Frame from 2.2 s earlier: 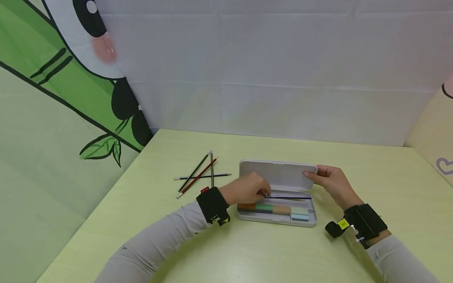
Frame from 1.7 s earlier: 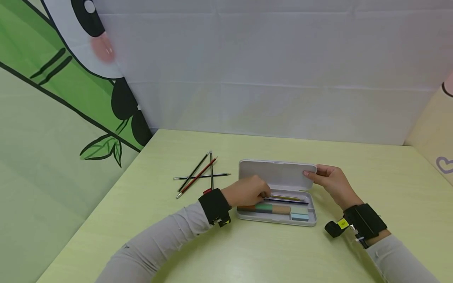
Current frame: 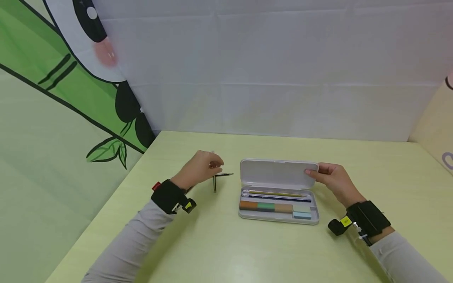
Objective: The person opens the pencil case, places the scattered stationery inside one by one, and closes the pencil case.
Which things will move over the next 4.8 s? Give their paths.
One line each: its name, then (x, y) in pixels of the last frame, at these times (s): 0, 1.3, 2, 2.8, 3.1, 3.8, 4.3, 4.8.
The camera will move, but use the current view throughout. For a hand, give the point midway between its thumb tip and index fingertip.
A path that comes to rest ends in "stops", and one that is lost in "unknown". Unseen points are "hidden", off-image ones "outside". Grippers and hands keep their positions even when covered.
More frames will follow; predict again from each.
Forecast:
red pencil: hidden (201, 173) (210, 162) (235, 166) (250, 169) (269, 183) (277, 190) (279, 188)
left hand: (217, 170) (196, 174) (205, 165) (229, 168) (244, 171) (263, 184) (270, 190) (273, 187)

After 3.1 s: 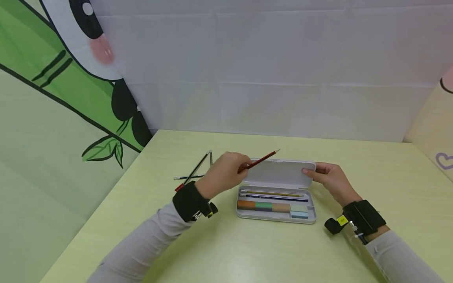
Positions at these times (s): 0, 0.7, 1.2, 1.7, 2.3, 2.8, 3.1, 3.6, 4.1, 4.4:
red pencil: (250, 166) (268, 180) (276, 187) (278, 185) (280, 188) (278, 192) stops
black pencil with white eraser: (195, 170) (195, 170) (195, 170) (195, 170) (195, 170) (195, 170) (195, 170) (195, 170) (210, 164) hidden
left hand: (243, 168) (262, 180) (269, 187) (272, 184) (272, 183) (261, 175) (241, 166) (198, 165) (191, 171) unknown
right hand: (296, 170) (296, 170) (296, 167) (298, 162) (299, 158) (299, 156) (300, 156) (299, 159) (297, 169) unknown

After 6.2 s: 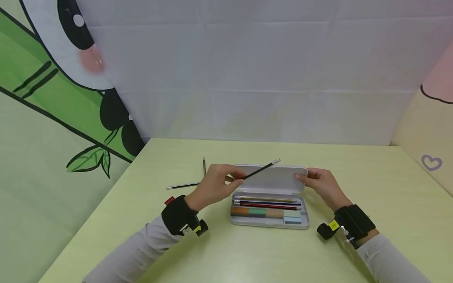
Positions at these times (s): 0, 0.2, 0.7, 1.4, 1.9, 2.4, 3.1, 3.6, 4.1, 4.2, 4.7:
black pencil with white eraser: (250, 175) (255, 176) (264, 193) (266, 208) (265, 212) stops
dark patterned pencil: (205, 168) (205, 168) (205, 168) (205, 168) (205, 168) (205, 168) (205, 168) (197, 187) (189, 175) (190, 173) hidden
left hand: (238, 179) (244, 181) (250, 196) (252, 210) (249, 204) (231, 181) (198, 176) (191, 179) (190, 169) (192, 169) unknown
right hand: (288, 175) (288, 176) (286, 183) (285, 184) (286, 181) (289, 173) (288, 175) (286, 183) (286, 187) (286, 187) unknown

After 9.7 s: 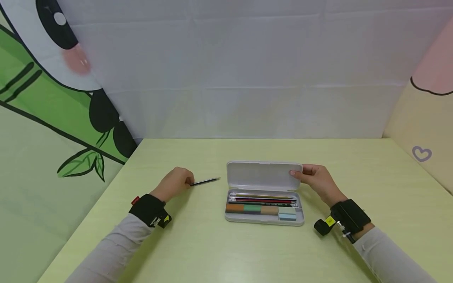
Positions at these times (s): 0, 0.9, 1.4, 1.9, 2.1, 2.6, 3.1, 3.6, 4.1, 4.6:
black and silver striped pencil: (191, 185) (218, 151) (227, 143) (233, 144) (236, 146) (243, 164) (253, 182) (262, 195) stops
left hand: (185, 184) (201, 163) (209, 155) (218, 154) (222, 154) (233, 166) (244, 181) (252, 193) (255, 196) (245, 195)
right hand: (284, 172) (286, 157) (286, 153) (286, 153) (286, 155) (286, 163) (284, 169) stops

